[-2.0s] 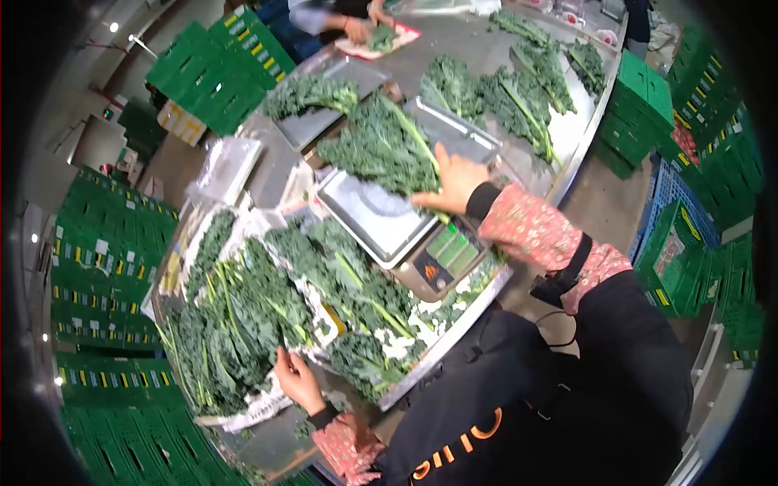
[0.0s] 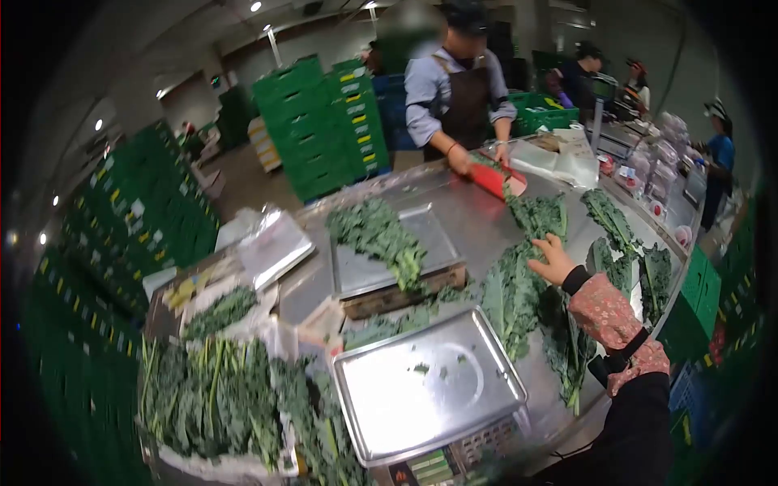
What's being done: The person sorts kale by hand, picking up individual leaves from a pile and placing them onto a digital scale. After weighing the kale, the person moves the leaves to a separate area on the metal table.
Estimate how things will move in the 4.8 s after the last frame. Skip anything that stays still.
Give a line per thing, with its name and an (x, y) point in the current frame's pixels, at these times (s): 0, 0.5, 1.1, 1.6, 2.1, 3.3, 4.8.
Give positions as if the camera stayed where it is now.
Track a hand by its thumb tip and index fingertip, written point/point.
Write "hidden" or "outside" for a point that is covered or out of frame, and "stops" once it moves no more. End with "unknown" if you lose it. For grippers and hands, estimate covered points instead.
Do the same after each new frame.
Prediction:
left hand: outside/(241, 484) outside (167, 442)/(148, 431) (153, 371)/(133, 360) (141, 365)/(129, 353) (231, 451)/(220, 439) (278, 485)/(280, 476)
right hand: (530, 269)/(534, 243) (488, 350)/(472, 329) (271, 476)/(269, 461) (276, 466)/(273, 453) (272, 460)/(270, 450) (258, 468)/(269, 449) (276, 453)/(282, 446)

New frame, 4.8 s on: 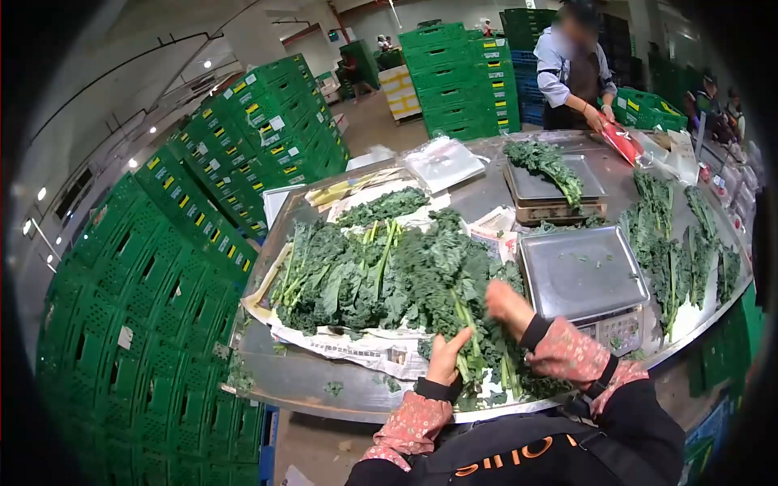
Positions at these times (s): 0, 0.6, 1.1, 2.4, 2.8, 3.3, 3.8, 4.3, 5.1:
bunch of long-stemmed kale: (444, 279) (441, 295) (430, 293) (427, 278) (427, 278) (432, 306) (444, 300) (576, 213) (589, 254)
large flat kale leaf: hidden (492, 288) (492, 260) (478, 256) (499, 246) (477, 284) (477, 284) hidden hidden
left hand: (470, 332)/(468, 326) (463, 328)/(472, 329) (453, 328)/(460, 329) (466, 314)/(460, 317) (327, 350)/(288, 361) (446, 362)/(447, 364) (462, 359)/(440, 345) (438, 354)/(435, 344) (418, 304)/(416, 302)
right hand: (494, 284)/(485, 290) (487, 334)/(482, 329) (492, 320)/(489, 311) (499, 334)/(496, 319) (505, 332)/(502, 316) (450, 363)/(460, 346) (473, 348)/(467, 342) (589, 278)/(586, 278) (623, 280)/(626, 272)

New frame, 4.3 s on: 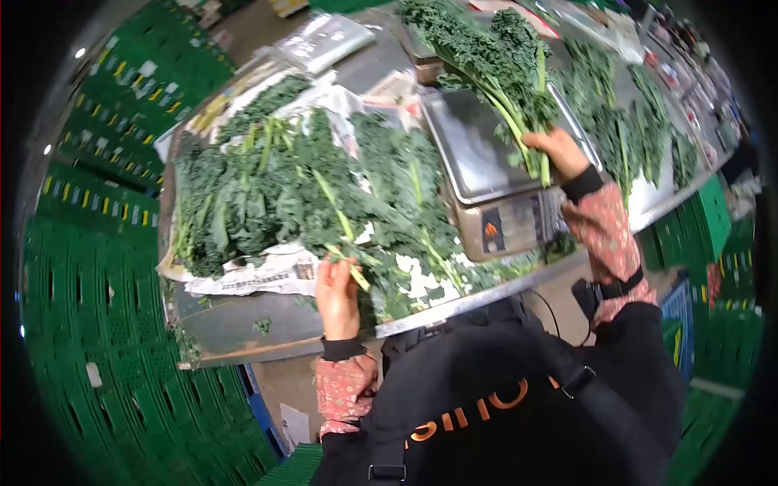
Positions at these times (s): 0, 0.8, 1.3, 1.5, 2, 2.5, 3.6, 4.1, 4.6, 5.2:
bunch of long-stemmed kale: (492, 61) (516, 110) stops
slender kale leaf: hidden hidden hidden (461, 21) (461, 22) hidden (568, 79) (366, 185) (278, 177) (306, 199)
left hand: (342, 264)/(337, 251) (303, 208)/(303, 205) (438, 156)/(446, 137) (590, 201)/(606, 179) (616, 241)/(625, 237) (347, 187)/(343, 169) (327, 233)/(307, 216) (373, 207)/(374, 205) (283, 226)/(251, 216) (342, 245)/(317, 236)
right hand: (523, 141)/(518, 141) (567, 144)/(569, 135) (500, 65)/(502, 56) (476, 59)/(480, 53) (486, 62)/(488, 62) (537, 82)/(544, 77) (581, 128)/(584, 106) (444, 278)/(433, 246) (447, 276)/(456, 266) (420, 250)/(427, 223)

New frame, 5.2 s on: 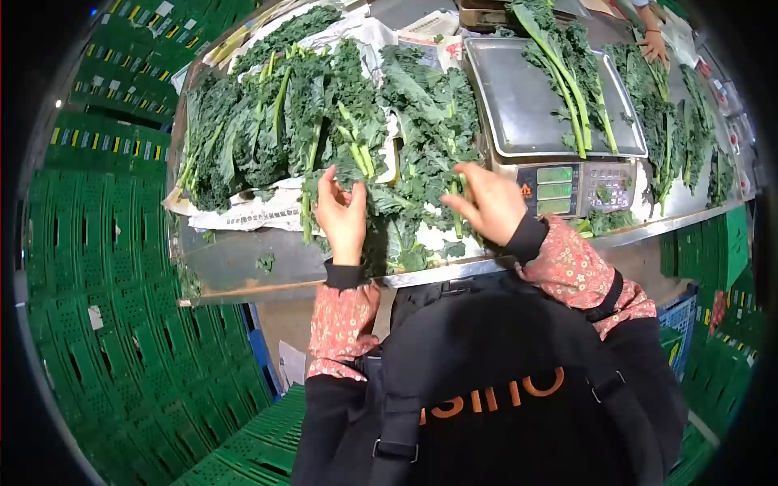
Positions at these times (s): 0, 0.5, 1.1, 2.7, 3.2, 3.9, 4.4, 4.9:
bunch of long-stemmed kale: (565, 70) (565, 70) (565, 70) (621, 33) (637, 48) (652, 65) stops
small kale leaf: (435, 152) (472, 82) (640, 81) hidden hidden hidden hidden hidden
broad kale leaves: hidden hidden hidden hidden hidden hidden (269, 124) (345, 92)
bunch of curly kale: hidden hidden hidden hidden hidden hidden (440, 114) (465, 115)
left hand: (361, 183)/(333, 171) (379, 156)/(358, 130) (368, 175)/(370, 159) (368, 135)/(356, 124) unknown
right hand: (449, 200)/(460, 171) (516, 153)/(534, 108) (630, 107)/(654, 104) (651, 90)/(671, 87) unknown

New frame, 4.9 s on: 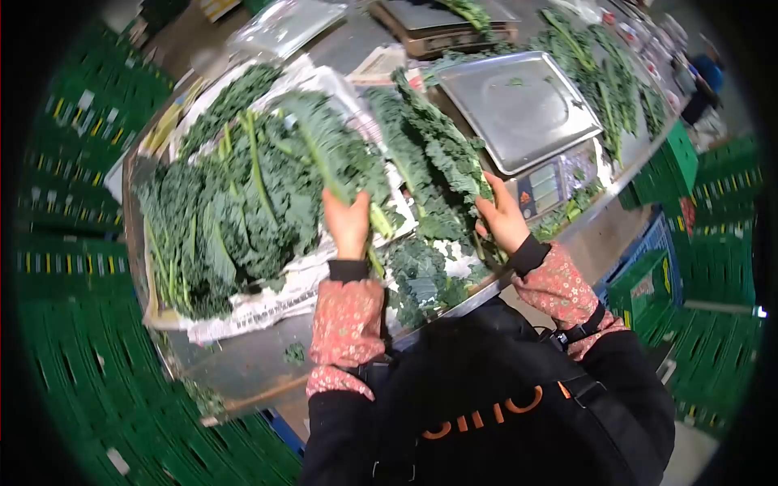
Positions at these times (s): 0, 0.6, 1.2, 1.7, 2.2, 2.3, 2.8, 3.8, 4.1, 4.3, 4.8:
broad kale leaves: (326, 152) (454, 57) (539, 83) (524, 107) (524, 107) (524, 107) (520, 99) (514, 107) (514, 107) (514, 107) hidden
bunch of curly kale: (444, 146) (479, 26) (497, 25) (517, 78) stops
narrow kale leaf: hidden hidden hidden (347, 114) (265, 176) (283, 172) hidden hidden hidden hidden hidden
thick-stemmed kale leaf: hidden hidden hidden (579, 94) (579, 94) (579, 94) (574, 79) (448, 145) stops
curly kale leaf: hidden hidden hidden hidden hidden hidden hidden hidden (453, 195) (474, 201) (561, 84)
left hand: (364, 192)/(336, 182) (506, 122)/(491, 98) (550, 101)/(523, 80) (387, 134)/(391, 137) (327, 197)/(294, 184) (371, 186)/(347, 163) (545, 167)/(534, 135) (323, 278)/(317, 267) (346, 288)/(342, 279) (351, 282)/(347, 272) (360, 284)/(355, 273)
right hand: (478, 202)/(480, 174) (552, 109)/(565, 86) (573, 99)/(577, 74) (562, 165)/(558, 143) (604, 162)/(602, 152) (597, 154)/(597, 142) (575, 124)/(581, 106) (469, 218)/(460, 179) (476, 198)/(461, 173) (489, 185)/(480, 173) (586, 96)/(584, 79)

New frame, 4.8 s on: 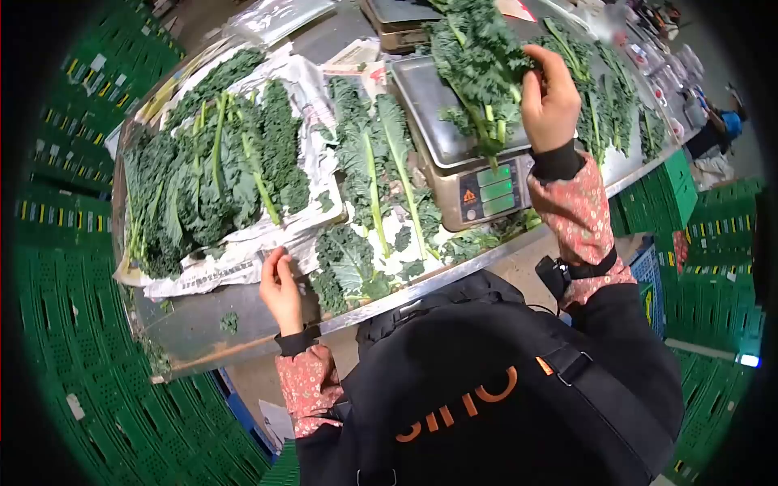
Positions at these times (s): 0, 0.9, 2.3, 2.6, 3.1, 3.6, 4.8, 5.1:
bunch of curly kale: (468, 73) (468, 73) (491, 56) (489, 52) (515, 55) (467, 93) (479, 93) (460, 45)
curly kale leaf: (489, 61) (518, 86) hidden hidden hidden hidden hidden hidden
small torn kale piece: hidden hidden hidden hidden (557, 58) (600, 84) hidden hidden
left hand: (282, 261)/(281, 250) (294, 243)/(292, 229) (488, 82)/(492, 82) (502, 76)/(503, 80) (529, 115)/(508, 89) (485, 161)/(474, 146) (496, 163)/(472, 126) (506, 99)/(495, 89)
right hand: (525, 77)/(520, 55) (568, 99)/(580, 82) (526, 99)/(549, 72) (522, 100)/(536, 74) (549, 67)/(565, 49) (596, 81)/(596, 76) (598, 79)/(585, 77) (559, 99)/(551, 94)

